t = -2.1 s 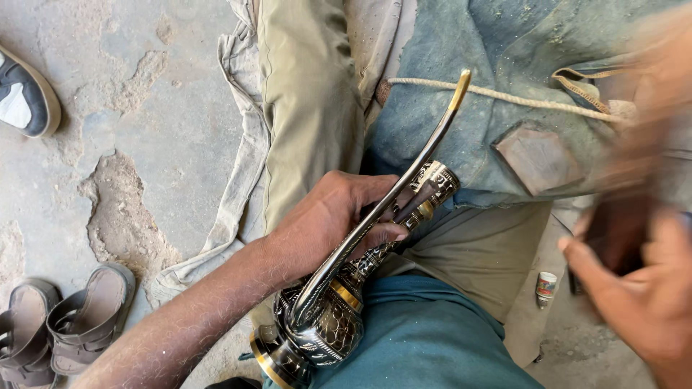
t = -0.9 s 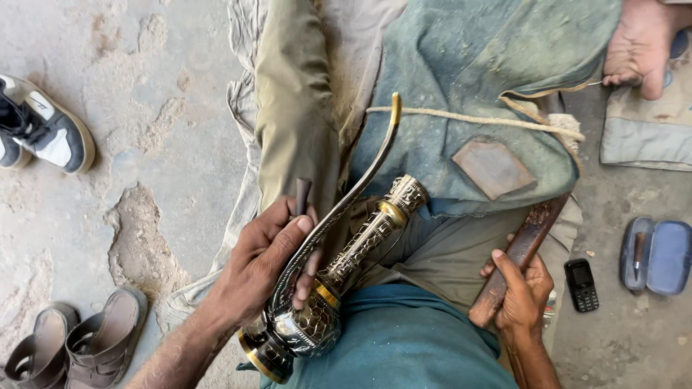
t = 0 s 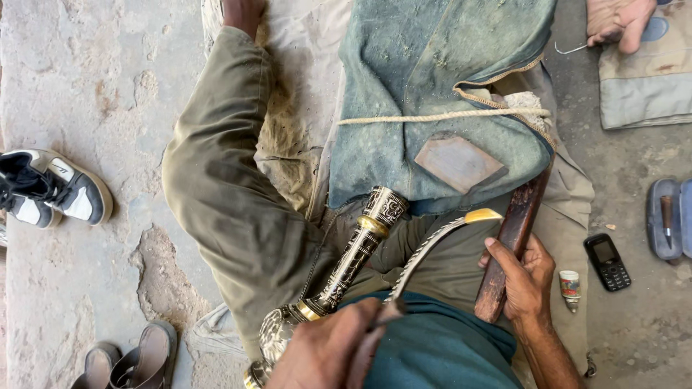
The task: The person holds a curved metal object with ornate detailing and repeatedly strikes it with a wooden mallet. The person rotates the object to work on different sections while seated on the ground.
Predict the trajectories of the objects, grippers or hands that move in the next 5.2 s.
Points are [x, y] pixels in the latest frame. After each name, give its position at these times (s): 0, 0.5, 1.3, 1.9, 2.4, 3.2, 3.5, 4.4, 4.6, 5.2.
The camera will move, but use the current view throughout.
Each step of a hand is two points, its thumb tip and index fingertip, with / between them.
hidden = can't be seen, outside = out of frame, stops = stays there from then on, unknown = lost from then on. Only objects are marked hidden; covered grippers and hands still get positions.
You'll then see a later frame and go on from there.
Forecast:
ornate metal ewer with curved spout: [327, 297] [336, 303] [338, 305] [335, 307] [338, 307] [335, 305] [334, 307] [342, 311] [338, 311] [337, 316]
wooden mallet stick: [514, 240] [526, 262] [614, 253] [544, 137] [534, 178] [559, 147] [541, 166] [566, 80] [527, 161] [556, 206]
small metal chisel: [384, 317] [355, 216] [392, 212] [387, 204] [388, 209] [387, 207] [388, 209] [381, 196] [380, 202] [406, 220]
left hand: [379, 332]/[379, 306] [361, 245]/[361, 238] [391, 242]/[399, 196] [390, 236]/[388, 191] [392, 240]/[385, 208] [390, 242]/[389, 197] [390, 242]/[393, 197] [385, 229]/[384, 191] [387, 233]/[383, 198] [398, 245]/[406, 210]
right hand: [490, 241]/[496, 233] [503, 263]/[507, 249] [559, 295]/[567, 269] [567, 209]/[558, 173] [584, 226]/[570, 183] [589, 227]/[583, 199] [580, 228]/[569, 194] [587, 162]/[584, 155] [609, 189]/[576, 164] [579, 266]/[578, 232]

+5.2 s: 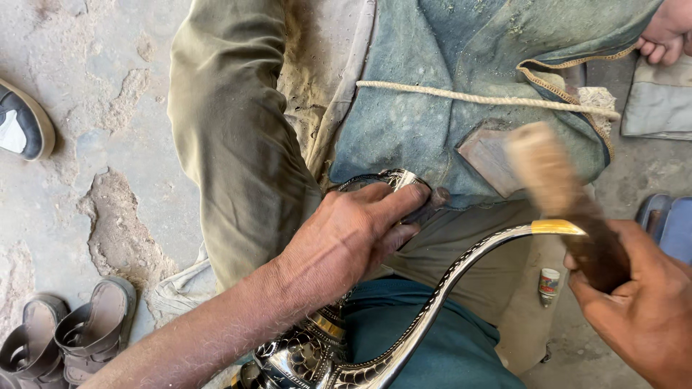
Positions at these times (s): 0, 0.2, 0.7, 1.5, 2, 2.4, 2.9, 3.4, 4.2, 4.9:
wooden mallet stick: [568, 207] [565, 193] [603, 161] [542, 197] [576, 172] [550, 195] [560, 189] [572, 255] [516, 222] [605, 312]
small metal chisel: [427, 207] [432, 208] [432, 209] [431, 206] [430, 206] [431, 210] [432, 213] [344, 211] [401, 246] [403, 249]
left hand: [414, 234]/[430, 196] [415, 233]/[429, 195] [410, 237]/[432, 197] [412, 235]/[436, 196] [416, 231]/[444, 189] [414, 234]/[440, 193] [405, 234]/[431, 204] [332, 233]/[340, 214] [386, 277]/[401, 241] [382, 280]/[400, 249]
right hand: [577, 270]/[585, 237] [566, 262]/[576, 221] [583, 240]/[591, 200] [586, 242]/[585, 218] [581, 230]/[583, 203] [590, 227]/[585, 205] [586, 244]/[593, 218] [523, 288]/[537, 267] [522, 272]/[534, 237] [551, 325]/[564, 313]

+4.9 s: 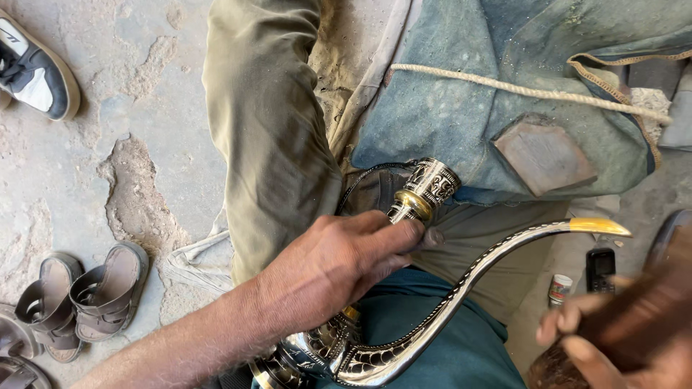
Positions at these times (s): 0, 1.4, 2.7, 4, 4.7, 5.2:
ornate metal ewer with curved spout: [357, 300] [357, 303] [357, 301] [355, 278] [346, 279] [335, 264]
wooden mallet stick: [622, 324] [545, 264] [518, 284] [633, 269] [513, 160] [590, 150]
small metal chisel: [427, 240] [415, 236] [405, 242] [318, 219] [303, 221] [291, 193]
left hand: [403, 269]/[424, 240] [405, 261]/[420, 229] [405, 265]/[425, 223] [342, 256]/[330, 212] [318, 237]/[315, 212] [306, 218]/[303, 203]
right hand: [563, 332]/[578, 322] [565, 366]/[605, 287] [551, 371]/[577, 285] [506, 316]/[535, 289] [407, 230]/[440, 200] [486, 228]/[540, 216]

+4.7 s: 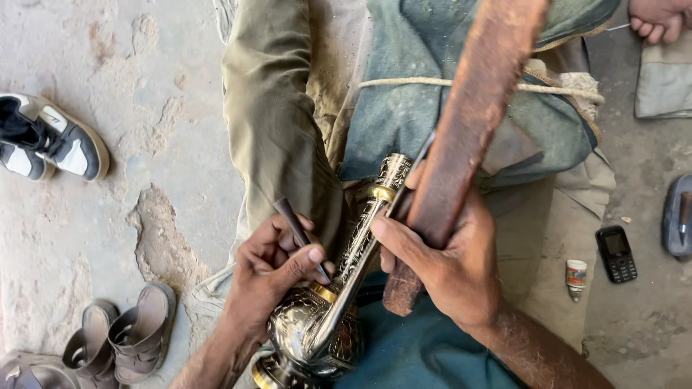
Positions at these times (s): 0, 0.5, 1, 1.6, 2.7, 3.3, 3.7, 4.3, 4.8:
ornate metal ewer with curved spout: [338, 279] [333, 271] [333, 263] [348, 249] [329, 276] [332, 281] [332, 283] [332, 286] [329, 278]
wooden mallet stick: [460, 146] [540, 128] [510, 65] [547, 200] [498, 233] [506, 275] [501, 278] [590, 246] [600, 271]
small metal chisel: [299, 236] [286, 212] [273, 210] [337, 250] [353, 238] [371, 251] [364, 263] [375, 262] [384, 205]
flat sharpening stone: [510, 146] [510, 146] [486, 92] [498, 82] stops
left hand: [315, 249]/[311, 227] [302, 232]/[298, 220] [295, 231]/[296, 217] [334, 276]/[335, 258] [345, 273]/[352, 251] [364, 283]/[367, 253] [360, 287]/[371, 261] [366, 280]/[371, 251] [380, 241]/[385, 217]
right hand: [381, 223]/[406, 192] [465, 217]/[511, 196] [507, 140]/[558, 112] [501, 246]/[514, 236] [478, 292]/[492, 271] [537, 308]/[547, 265] [539, 303]/[545, 257] [547, 285]/[546, 258] [568, 268]/[589, 254]

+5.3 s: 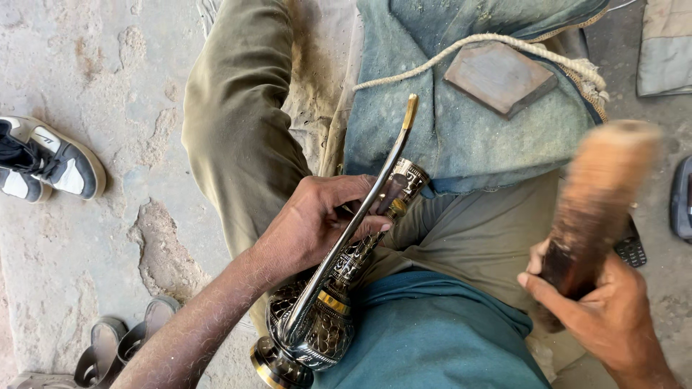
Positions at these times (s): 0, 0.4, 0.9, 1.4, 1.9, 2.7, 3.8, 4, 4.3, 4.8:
wooden mallet stick: [589, 221] [545, 186] [559, 167] [591, 155] [522, 206] [592, 156] [598, 178] [611, 176] [542, 213] [535, 189]
small metal chisel: [388, 199] [404, 199] [398, 195] [400, 198] [400, 200] [405, 203] [415, 206] [415, 207] [414, 210] [382, 207]
left hand: [390, 229]/[400, 186] [403, 229]/[410, 189] [398, 232]/[400, 191] [399, 233]/[406, 192] [400, 230]/[407, 188] [401, 236]/[413, 190] [402, 239]/[422, 192] [402, 240]/[422, 196] [403, 235]/[417, 195] [389, 231]/[383, 206]
right hand: [529, 286]/[540, 264] [582, 243]/[587, 197] [570, 237]/[571, 196] [584, 232]/[590, 201] [575, 246]/[573, 197] [549, 237]/[558, 208] [565, 246]/[580, 216] [560, 242]/[579, 214] [586, 258]/[589, 230] [583, 233]/[582, 197]

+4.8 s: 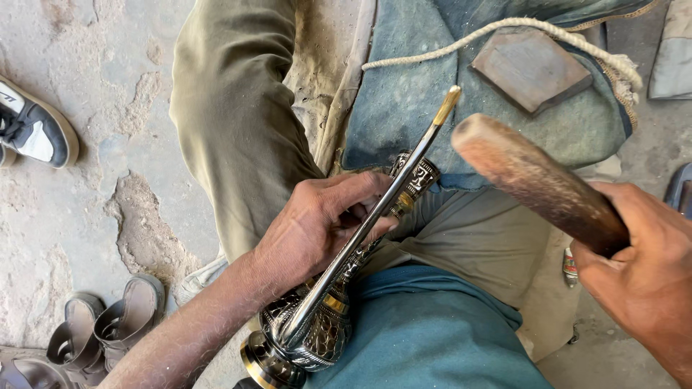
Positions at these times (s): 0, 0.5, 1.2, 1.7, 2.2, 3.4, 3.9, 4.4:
wooden mallet stick: [543, 186] [596, 170] [609, 155] [519, 206] [527, 194] [624, 245] [635, 228] [586, 226]
small metal chisel: [389, 198] [400, 195] [405, 199] [405, 200] [410, 201] [427, 190] [443, 194] [447, 198]
left hand: [395, 223]/[390, 197] [394, 229]/[404, 190] [398, 230]/[411, 188] [398, 232]/[417, 185] [399, 238]/[419, 190] [413, 224]/[437, 182] [422, 226]/[437, 188] [420, 228]/[440, 191]
right hand: [587, 234]/[591, 198] [567, 241]/[586, 217] [558, 230]/[578, 199] [566, 250]/[560, 213] [558, 246]/[569, 210] [562, 248]/[591, 225] [549, 281]/[573, 250] [540, 285]/[568, 262]

